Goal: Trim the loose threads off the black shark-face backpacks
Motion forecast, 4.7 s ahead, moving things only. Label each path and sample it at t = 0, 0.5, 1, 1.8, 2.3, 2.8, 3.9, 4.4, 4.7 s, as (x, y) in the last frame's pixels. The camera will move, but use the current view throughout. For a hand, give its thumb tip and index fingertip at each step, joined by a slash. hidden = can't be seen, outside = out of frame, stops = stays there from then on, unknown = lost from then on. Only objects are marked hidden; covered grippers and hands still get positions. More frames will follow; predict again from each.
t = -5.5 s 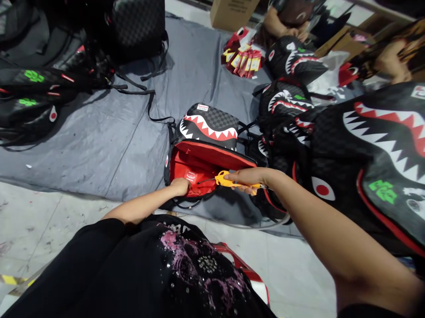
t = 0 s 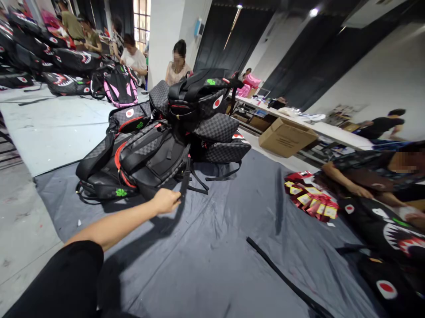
black shark-face backpack: (154, 157) (194, 245) outside outside outside outside outside outside outside
black shark-face backpack: (103, 170) (103, 170) (117, 242) (134, 246) stops
left hand: (176, 206)/(175, 203) outside (153, 296)/(148, 267) outside (200, 314)/outside outside outside outside outside

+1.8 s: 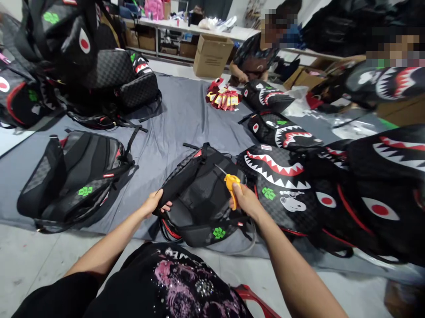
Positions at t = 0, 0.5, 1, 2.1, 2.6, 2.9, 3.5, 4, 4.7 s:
yellow air blow gun: (232, 185) (206, 202) (199, 194) (254, 203) (273, 215) (261, 228) (219, 272) (212, 258) (204, 242)
left hand: (164, 188)/(169, 192) (152, 188)/(160, 195) (154, 189)/(161, 196) (207, 246)/(215, 225) (189, 201)/(191, 203) (201, 215)/(202, 202) (164, 186)/(165, 188) (172, 185)/(179, 193) (168, 183)/(180, 191)
right hand: (233, 183)/(228, 189) (208, 195)/(212, 203) (198, 199)/(201, 207) (245, 203)/(250, 213) (266, 216)/(279, 237) (262, 227)/(263, 240) (219, 279)/(221, 284) unknown

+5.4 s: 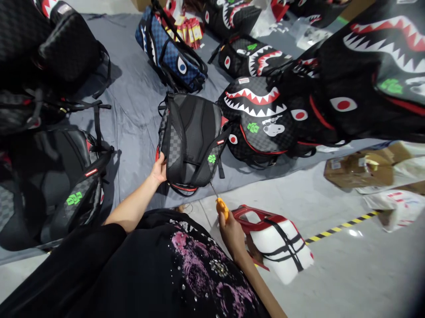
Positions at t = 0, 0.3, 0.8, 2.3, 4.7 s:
yellow air blow gun: (222, 208) (215, 208) (204, 209) (210, 212) (205, 188)
black shark-face backpack: (191, 141) (192, 141) (194, 141) (162, 148) (196, 159)
left hand: (162, 152)/(177, 156) (169, 152)/(183, 156) (182, 167)/(179, 158) (163, 185)/(173, 169) (189, 138)/(178, 149)

